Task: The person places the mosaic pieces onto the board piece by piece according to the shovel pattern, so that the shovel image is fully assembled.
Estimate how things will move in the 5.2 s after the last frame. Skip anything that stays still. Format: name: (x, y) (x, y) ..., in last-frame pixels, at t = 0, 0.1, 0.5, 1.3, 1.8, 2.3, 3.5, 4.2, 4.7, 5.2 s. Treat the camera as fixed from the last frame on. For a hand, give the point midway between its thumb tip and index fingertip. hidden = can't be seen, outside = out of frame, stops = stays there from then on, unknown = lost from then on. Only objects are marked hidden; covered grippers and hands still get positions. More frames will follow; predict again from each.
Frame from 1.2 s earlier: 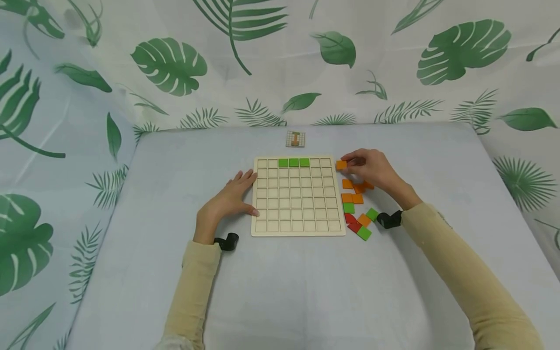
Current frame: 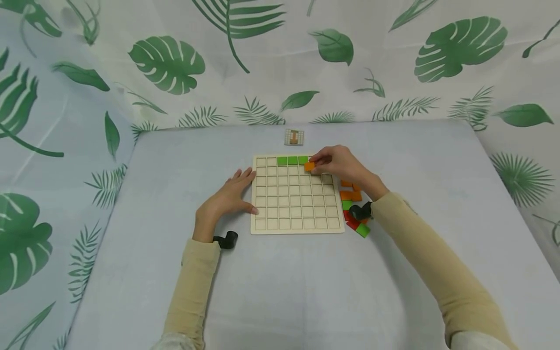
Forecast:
orange square tile: (310, 167) (309, 167) (301, 168) (293, 170) stops
right hand: (320, 167) (319, 167) (311, 169) (302, 170) (302, 170) (302, 170) (331, 174) (346, 183) (350, 191) (352, 195)

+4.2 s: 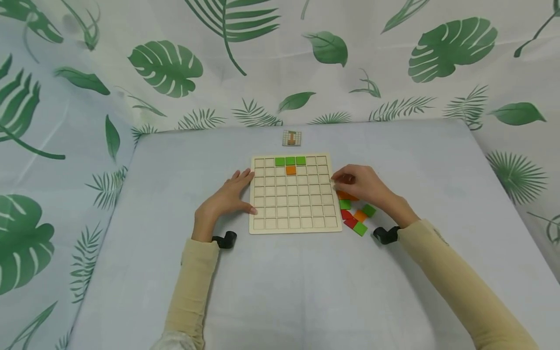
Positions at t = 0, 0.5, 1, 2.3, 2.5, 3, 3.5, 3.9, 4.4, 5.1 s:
orange square tile: (343, 195) (343, 195) (343, 194) (331, 185) (327, 184) (315, 180) (309, 179) (303, 178) (297, 179) (291, 178)
right hand: (343, 183) (347, 190) (349, 194) (341, 183) (337, 182) (327, 180) (320, 178) (314, 177) (308, 178) (302, 179)

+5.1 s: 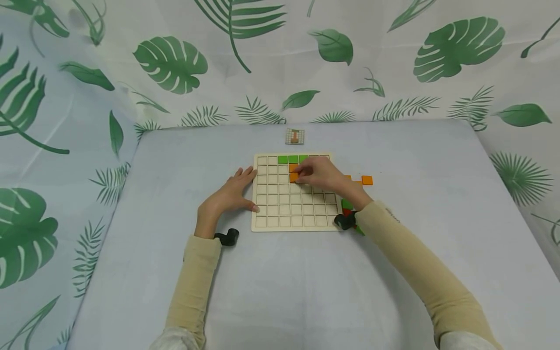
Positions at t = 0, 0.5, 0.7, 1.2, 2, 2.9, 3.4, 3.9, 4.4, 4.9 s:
right hand: (305, 178) (303, 178) (303, 179) (304, 179) (312, 178) (341, 180) (353, 177) (353, 181) (356, 176) (354, 175)

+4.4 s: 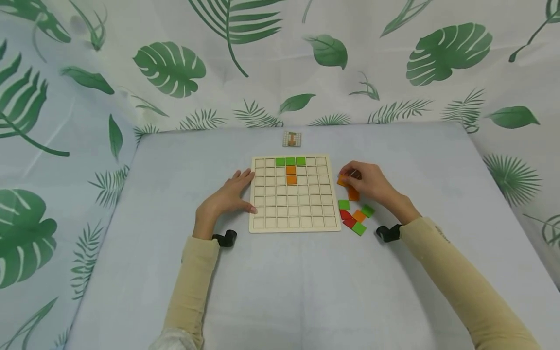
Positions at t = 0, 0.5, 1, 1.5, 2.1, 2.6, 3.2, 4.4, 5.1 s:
orange square tile: (342, 181) (339, 181) (331, 181) (322, 183) (309, 185) (299, 187) (292, 187) stops
right hand: (352, 177) (350, 177) (341, 181) (333, 183) (321, 184) (311, 187) (302, 188) (301, 190) (305, 188)

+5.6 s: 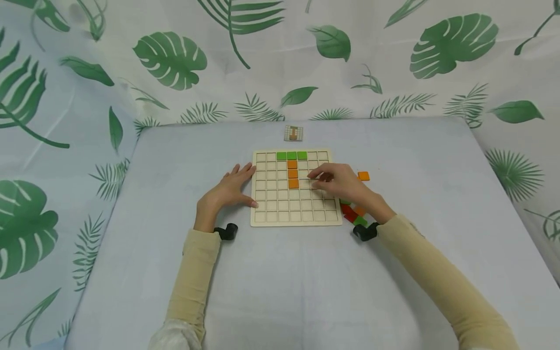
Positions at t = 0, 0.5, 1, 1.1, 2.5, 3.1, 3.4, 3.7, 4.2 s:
orange square tile: hidden hidden hidden hidden (357, 179) (352, 179) (345, 180) (339, 181) (329, 181)
right hand: (320, 182) (336, 182) (352, 183) (355, 184) (362, 179) (361, 175) (355, 177) (349, 181) (340, 182)

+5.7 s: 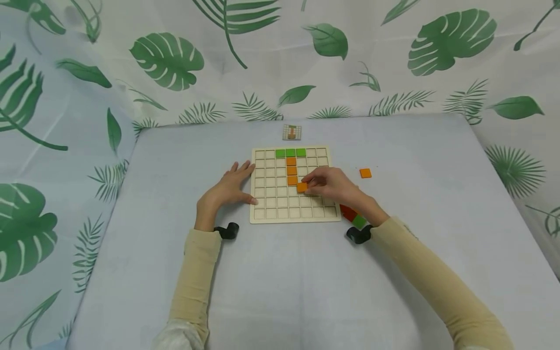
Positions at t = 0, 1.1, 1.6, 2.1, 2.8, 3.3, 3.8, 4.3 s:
right hand: (314, 188) (303, 192) (303, 192) (303, 191) (322, 187) (338, 186) (351, 187) (353, 190)

